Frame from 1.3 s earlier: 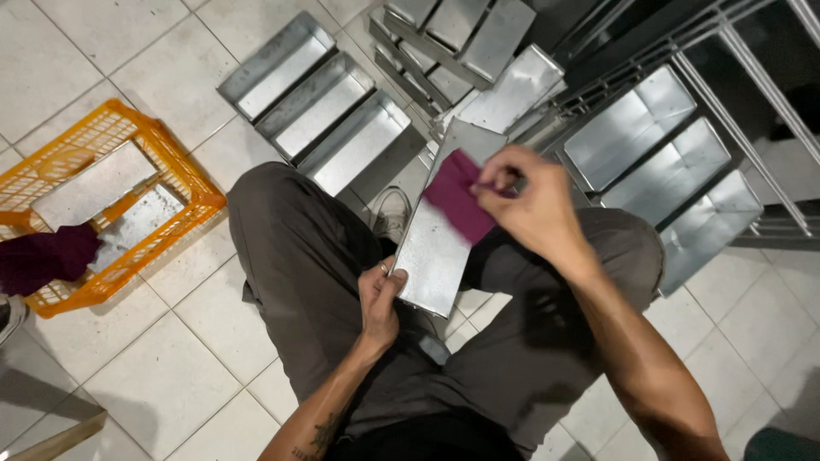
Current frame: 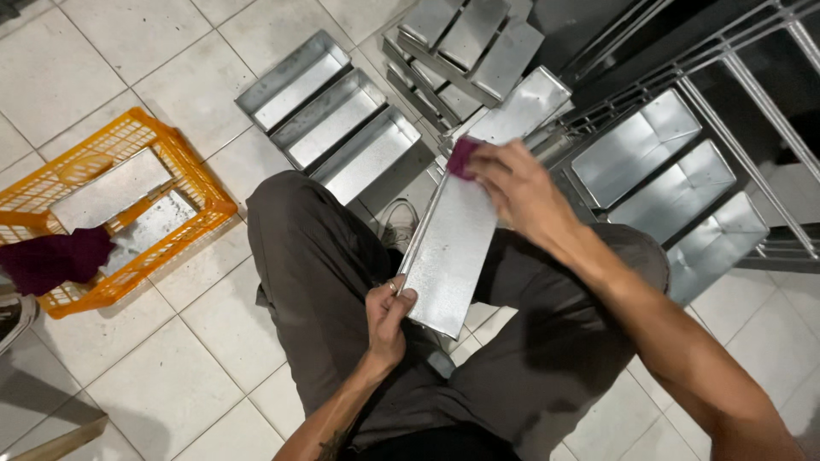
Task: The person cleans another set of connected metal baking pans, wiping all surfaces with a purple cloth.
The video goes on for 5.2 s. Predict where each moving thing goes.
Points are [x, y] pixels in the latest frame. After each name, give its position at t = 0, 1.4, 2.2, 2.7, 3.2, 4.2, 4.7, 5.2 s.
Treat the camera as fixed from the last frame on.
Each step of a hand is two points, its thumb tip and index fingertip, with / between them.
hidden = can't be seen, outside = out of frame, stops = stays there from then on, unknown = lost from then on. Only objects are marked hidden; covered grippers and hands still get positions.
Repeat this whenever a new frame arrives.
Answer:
set of three connected metal loaf pans: [451, 243] [453, 245] [501, 187] [510, 181] [499, 181] [501, 172] [498, 180] [505, 185]
purple cloth: [464, 158] [563, 169] [484, 159] [476, 199] [493, 167] [556, 149] [594, 86] [647, 42]
left hand: [411, 303]/[406, 318] [336, 305]/[336, 304] [443, 222]/[408, 242] [429, 230]/[414, 262] [434, 258]/[414, 285] [432, 253]/[417, 278] [429, 260]/[403, 286] [423, 267]/[395, 293]
right hand: [476, 204]/[459, 191] [543, 151]/[519, 166] [495, 156]/[483, 156] [478, 227]/[470, 209] [503, 187]/[494, 178] [567, 191]/[544, 181] [585, 135]/[552, 136] [674, 47]/[679, 32]

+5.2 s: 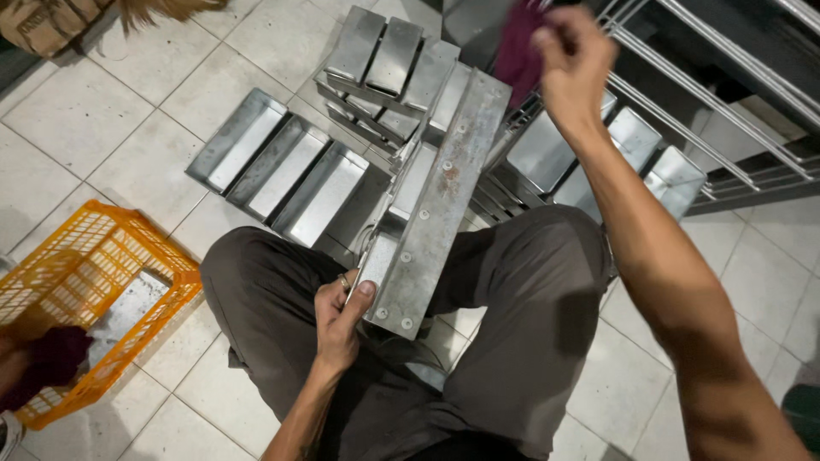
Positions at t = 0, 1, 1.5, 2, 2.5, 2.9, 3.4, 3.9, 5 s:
set of three connected metal loaf pans: [429, 199] [433, 209] [463, 201] [480, 156] [447, 141] [410, 106] [410, 121] [407, 120] [445, 152]
purple cloth: [519, 49] [506, 102] [483, 128] [558, 163] [546, 181] [500, 118] [356, 228] [325, 114] [404, 210]
left hand: [371, 291]/[351, 322] [371, 297]/[348, 327] [392, 274]/[357, 306] [309, 212]/[307, 190] [337, 198]/[343, 186] [316, 180]/[270, 134] [322, 176]/[266, 121] [340, 181]/[271, 127] [389, 207]/[322, 136]
right hand: [541, 49]/[542, 35] [532, 127]/[495, 124] [492, 109]/[486, 106] [589, 162]/[585, 164] [580, 165]/[573, 186] [532, 86]/[522, 88] [358, 239]/[343, 233] [337, 127]/[338, 108] [419, 256]/[407, 246]

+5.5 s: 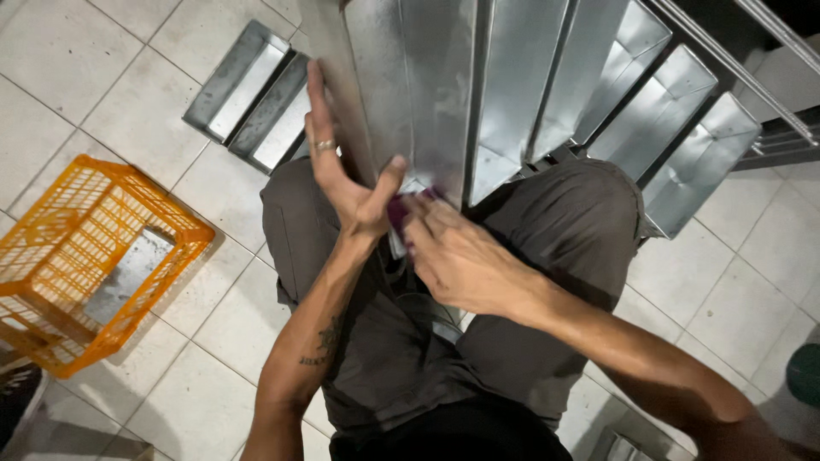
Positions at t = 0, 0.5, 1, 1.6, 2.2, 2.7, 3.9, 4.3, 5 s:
set of three connected metal loaf pans: [480, 90] [484, 76] [473, 82] [483, 79] [448, 89] [443, 102] [465, 100] [406, 73] [394, 87]
purple cloth: [407, 211] [432, 162] [359, 106] [311, 68] [343, 99] [424, 60] [431, 200] [374, 228] [409, 224]
left hand: [401, 163]/[311, 81] [403, 149]/[302, 72] [376, 146]/[290, 81] [352, 155]/[315, 98] [399, 162]/[328, 98] [426, 184]/[329, 115] [364, 113]/[313, 38] [360, 120]/[241, 29] [311, 148]/[218, 87]
right hand: [426, 262]/[405, 234] [457, 152]/[435, 123] [370, 157]/[358, 129] [338, 100]/[323, 52] [341, 93]/[327, 96] [426, 72]/[418, 54] [399, 223]/[416, 235] [381, 255]/[385, 241] [423, 231]/[405, 212]

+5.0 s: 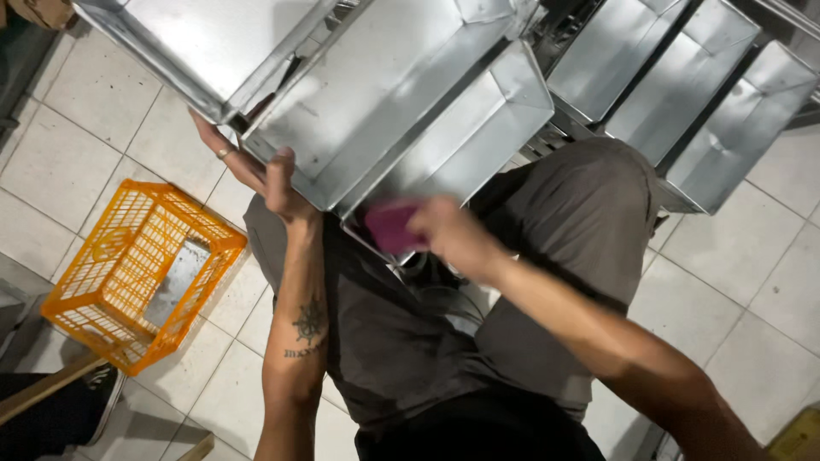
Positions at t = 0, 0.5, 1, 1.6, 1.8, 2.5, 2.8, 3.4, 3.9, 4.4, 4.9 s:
set of three connected metal loaf pans: [365, 90] [329, 83] [310, 78] [356, 105] [345, 105] [376, 108] [376, 103] [396, 110] [400, 105] [400, 99] [400, 97]
purple cloth: [393, 225] [458, 76] [433, 36] [402, 207] [396, 215] [420, 207] [401, 227] [492, 120] [528, 158] [532, 159] [560, 124]
left hand: [290, 160]/[193, 114] [273, 166]/[191, 151] [256, 163]/[191, 167] [267, 150]/[186, 125] [282, 153]/[203, 117] [293, 151]/[222, 116] [309, 143]/[207, 92] [303, 124]/[221, 74] [309, 117]/[242, 59] [304, 122]/[232, 47] [309, 145]/[217, 58]
right hand: [407, 232]/[389, 213] [486, 68]/[453, 62] [422, 68]/[429, 19] [433, 243]/[426, 245] [415, 262]/[398, 241] [451, 237]/[434, 236] [428, 248]/[407, 235] [546, 148]/[509, 136] [578, 198]/[538, 179] [593, 186]/[545, 178] [548, 124]/[557, 93]

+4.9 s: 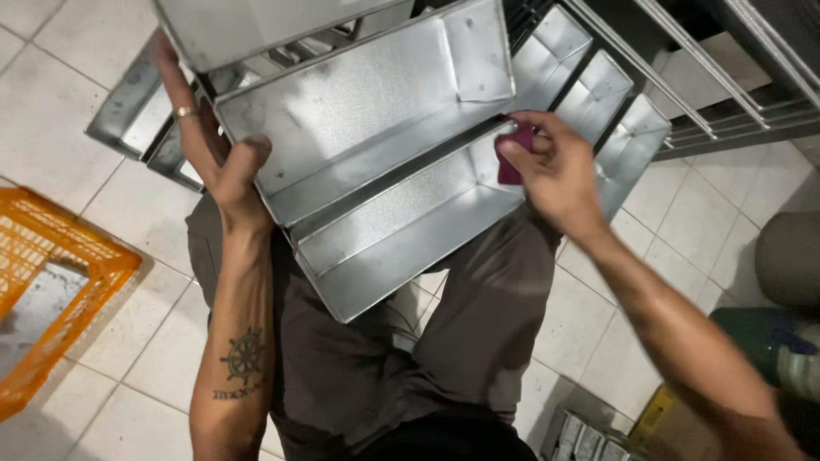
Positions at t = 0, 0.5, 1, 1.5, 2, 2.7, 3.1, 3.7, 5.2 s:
set of three connected metal loaf pans: [372, 115] [393, 124] [373, 121] [374, 126] [391, 113] [406, 110] [386, 114] [397, 116] [431, 142]
purple cloth: [514, 154] [489, 109] [402, 143] [414, 153] [284, 183] [299, 149] [441, 55] [464, 67] [473, 198]
left hand: [266, 158]/[158, 48] [277, 164]/[152, 56] [264, 175]/[137, 60] [254, 181]/[140, 58] [218, 173]/[150, 60] [263, 205]/[151, 56] [265, 177]/[147, 66] [300, 195]/[195, 106] [348, 27]/[354, 13]
right hand: [505, 153]/[511, 126] [507, 153]/[485, 112] [442, 181]/[396, 164] [452, 198]/[413, 177] [301, 172]/[280, 182] [315, 158]/[300, 166] [437, 82]/[431, 75] [481, 64]/[479, 51] [487, 264]/[471, 238]

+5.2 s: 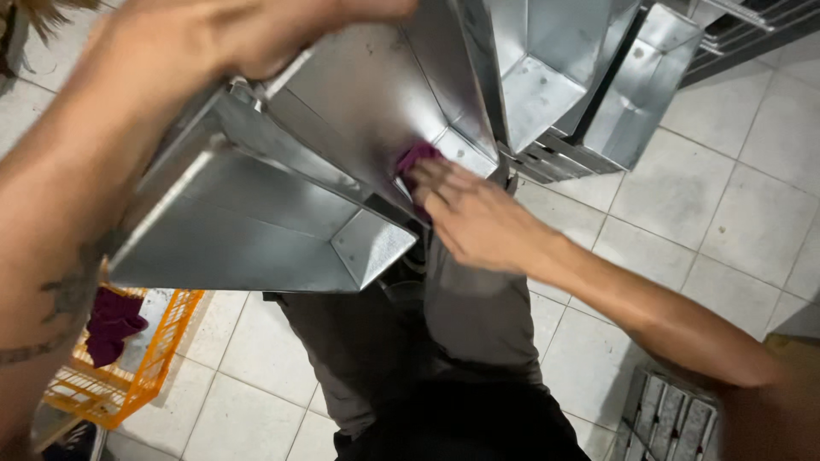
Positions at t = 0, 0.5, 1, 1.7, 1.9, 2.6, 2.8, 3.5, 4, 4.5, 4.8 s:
set of three connected metal loaf pans: [378, 122] hidden hidden [367, 91] [350, 96] [335, 93] [325, 89] [333, 79] [332, 96] [357, 120] [387, 98]
purple cloth: [415, 166] [413, 193] [343, 118] [327, 124] [350, 84] [246, 66] [254, 66] [285, 35] [366, 118] [527, 158] [491, 9]
right hand: [440, 227]/[424, 205] [444, 230]/[425, 223] [385, 144]/[355, 127] [360, 165]/[346, 150] [388, 121]/[385, 90] [251, 49]/[251, 35] [281, 81]/[260, 44] [348, 62]/outside [379, 168]/[364, 94] [548, 195]/[533, 158] [494, 51]/outside

